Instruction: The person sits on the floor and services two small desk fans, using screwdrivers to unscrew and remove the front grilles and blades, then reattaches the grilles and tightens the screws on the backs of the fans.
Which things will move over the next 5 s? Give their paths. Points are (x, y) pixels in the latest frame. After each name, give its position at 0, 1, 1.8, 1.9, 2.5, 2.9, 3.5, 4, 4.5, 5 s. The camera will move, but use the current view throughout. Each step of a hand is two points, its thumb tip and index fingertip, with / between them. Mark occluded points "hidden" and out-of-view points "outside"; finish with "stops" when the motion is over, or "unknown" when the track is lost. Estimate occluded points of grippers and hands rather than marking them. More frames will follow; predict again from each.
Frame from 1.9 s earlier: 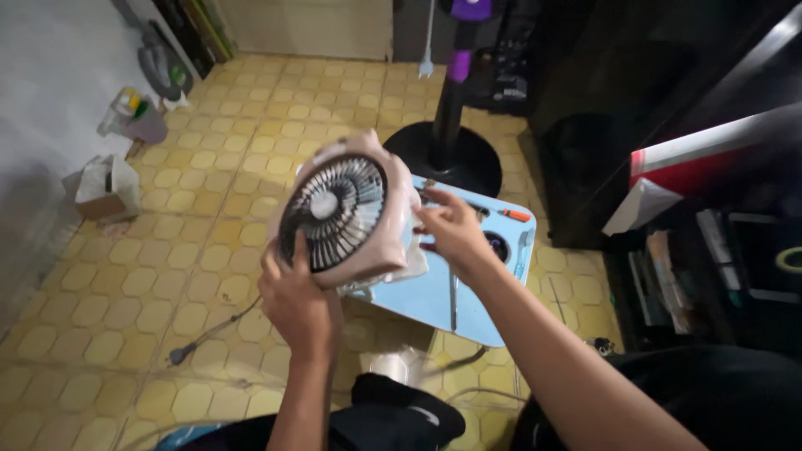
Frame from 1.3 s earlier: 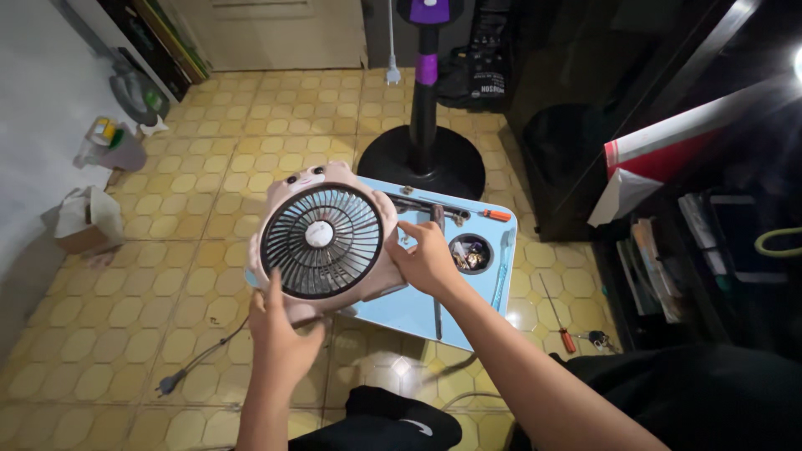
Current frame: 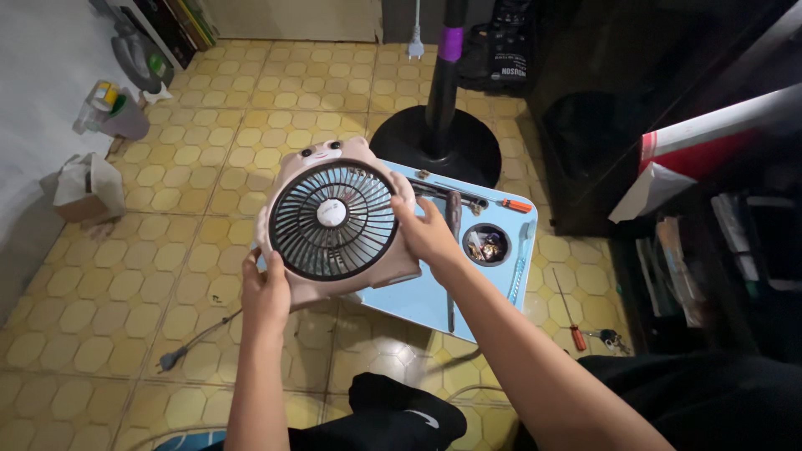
pink and white bear-shaped desk fan: (335, 223) (354, 227) (364, 229) (362, 229) (361, 232) (360, 230) (356, 230) (349, 235) stops
left hand: (277, 255)/(263, 252) (301, 264)/(269, 230) (299, 249)/(279, 208) (298, 250)/(279, 210) (296, 250)/(280, 210) (293, 240)/(282, 212) (298, 245)/(283, 216) (303, 247)/(280, 212) (315, 227)/(282, 181) (292, 206)/(298, 199)
right hand: (395, 204)/(408, 203) (415, 269)/(432, 227) (437, 258)/(443, 207) (434, 258)/(442, 209) (432, 258)/(439, 219) (426, 254)/(435, 207) (422, 251)/(432, 209) (375, 205)/(374, 178) (383, 198)/(380, 182) (388, 199)/(381, 192)

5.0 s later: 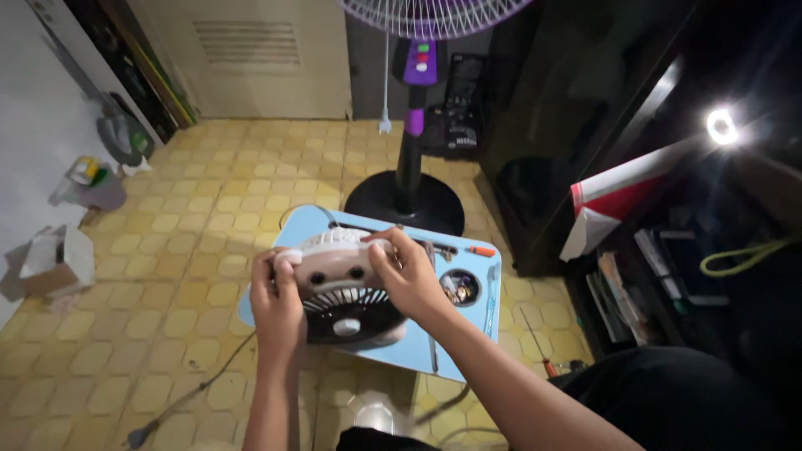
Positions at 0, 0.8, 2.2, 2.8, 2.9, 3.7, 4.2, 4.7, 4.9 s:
pink and white bear-shaped desk fan: (341, 286) (332, 277) (334, 311) (308, 304) (304, 307) (312, 308) (306, 312) (304, 356) (306, 356)
left hand: (285, 261)/(290, 255) (308, 270)/(277, 250) (268, 320)/(286, 312) (243, 334)/(260, 319) (240, 335)/(254, 320) (251, 345)/(267, 325) (251, 355)/(265, 331) (255, 413)/(263, 397) (265, 417)/(276, 411)
right hand: (373, 249)/(365, 245) (362, 282)/(372, 242) (393, 375)/(391, 326) (398, 344)/(392, 332) (414, 323)/(407, 314) (436, 299)/(447, 290) (452, 292)/(459, 289) (458, 312)/(467, 309) (461, 313)/(471, 305)

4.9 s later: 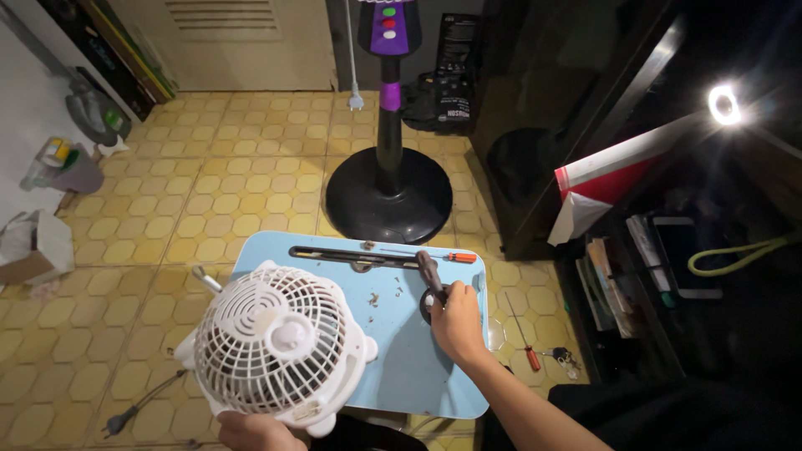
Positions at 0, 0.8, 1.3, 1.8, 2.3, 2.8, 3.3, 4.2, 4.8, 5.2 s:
pink and white bear-shaped desk fan: (276, 346) (288, 340) (292, 339) (284, 334) (282, 334) (286, 332) (292, 332) (286, 336) stops
small orange-handled screwdriver: (450, 257) (450, 257) (450, 257) (450, 257) (450, 257) (450, 257) (450, 257) (450, 257) (454, 261) (477, 208)
left hand: (229, 409)/(245, 400) (233, 404)/(240, 394) (237, 404)/(244, 393) (247, 396)/(270, 374) (316, 397)/(283, 383) (343, 387)/(340, 371) (351, 387)/(353, 375) (339, 396)/(342, 384) (339, 396)/(333, 378) (342, 387)/(341, 373)
right hand: (436, 302)/(447, 294) (381, 312)/(382, 302) (415, 304)/(415, 297) (439, 312)/(440, 305) (427, 328)/(430, 322) (377, 369)/(374, 363) (351, 383)/(349, 374) (355, 383)/(354, 373) (462, 271)/(464, 259) (478, 208)/(477, 202)

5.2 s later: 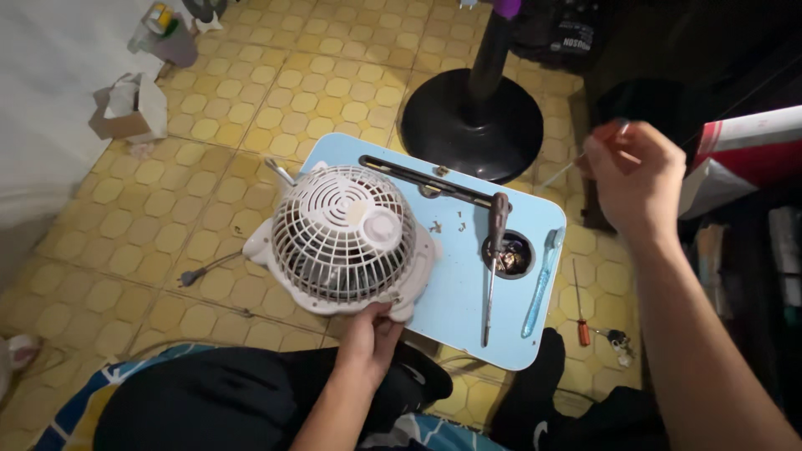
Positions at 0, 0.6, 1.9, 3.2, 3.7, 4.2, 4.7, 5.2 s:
small orange-handled screwdriver: (591, 145) (432, 253) (434, 261) (422, 270) (415, 247) (455, 228) stops
left hand: (387, 301)/(388, 289) (394, 289)/(396, 276) (390, 298)/(394, 283) (392, 301)/(394, 287) (393, 306)/(398, 299) (398, 310)/(400, 302) stops
right hand: (590, 147)/(591, 141) (451, 242)/(442, 231) (450, 255)/(441, 235) (412, 282)/(411, 271) (399, 288)/(417, 290) (433, 261)/(452, 262) (458, 245)/(461, 256) (453, 262)/(463, 267)

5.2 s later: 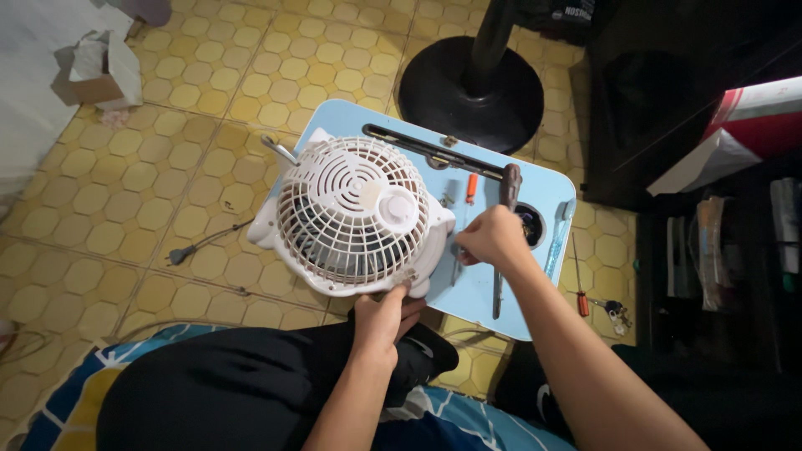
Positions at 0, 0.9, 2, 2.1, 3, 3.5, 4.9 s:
small orange-handled screwdriver: (470, 200) (466, 229) (455, 236) (457, 243) (453, 246) (440, 241) (477, 229)
left hand: (406, 284)/(405, 279) (406, 280)/(406, 279) (406, 280)/(408, 278) (406, 280)/(406, 279) (405, 280)/(405, 277) (407, 279)/(409, 280) (407, 252)/(425, 218)
right hand: (459, 236)/(468, 240) (437, 259)/(438, 249) (433, 265)/(434, 253) (431, 264)/(436, 255) (428, 265)/(423, 259) (423, 267)/(419, 260) (446, 251)/(439, 245)

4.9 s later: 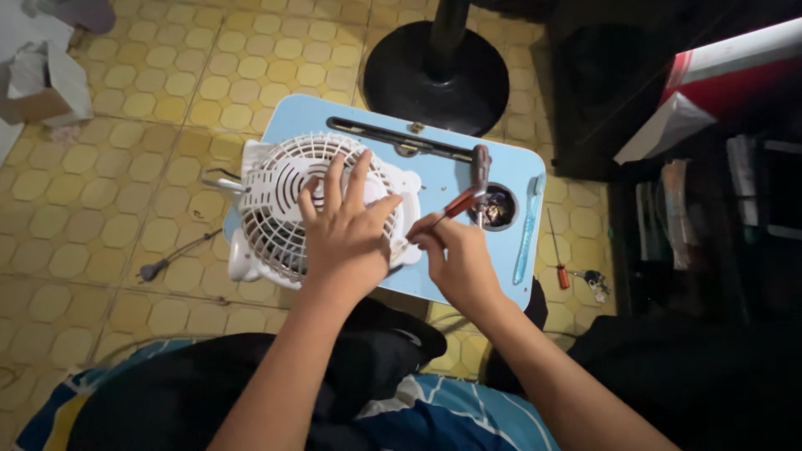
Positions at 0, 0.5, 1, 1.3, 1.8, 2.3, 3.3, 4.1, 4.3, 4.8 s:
small orange-handled screwdriver: (449, 212) (449, 220) (444, 222) (428, 219) (426, 217) (432, 215) (426, 218) (435, 214) (439, 212) (483, 177)
left hand: (382, 241)/(397, 205) (383, 239)/(394, 205) (388, 234)/(398, 206) (404, 241)/(411, 219) (419, 231)/(415, 224) (417, 237)/(413, 227) (419, 239)/(420, 224) (421, 236)/(421, 225) (422, 236)/(418, 225) (419, 230)/(427, 208)
right hand: (422, 237)/(414, 232) (421, 237)/(413, 234) (418, 239)/(414, 235) (410, 241)/(415, 231) (415, 246)/(416, 225) (413, 219)/(432, 200) (417, 230)/(424, 195) (427, 227)/(447, 189) (426, 215)/(448, 198) (478, 169)/(484, 167)

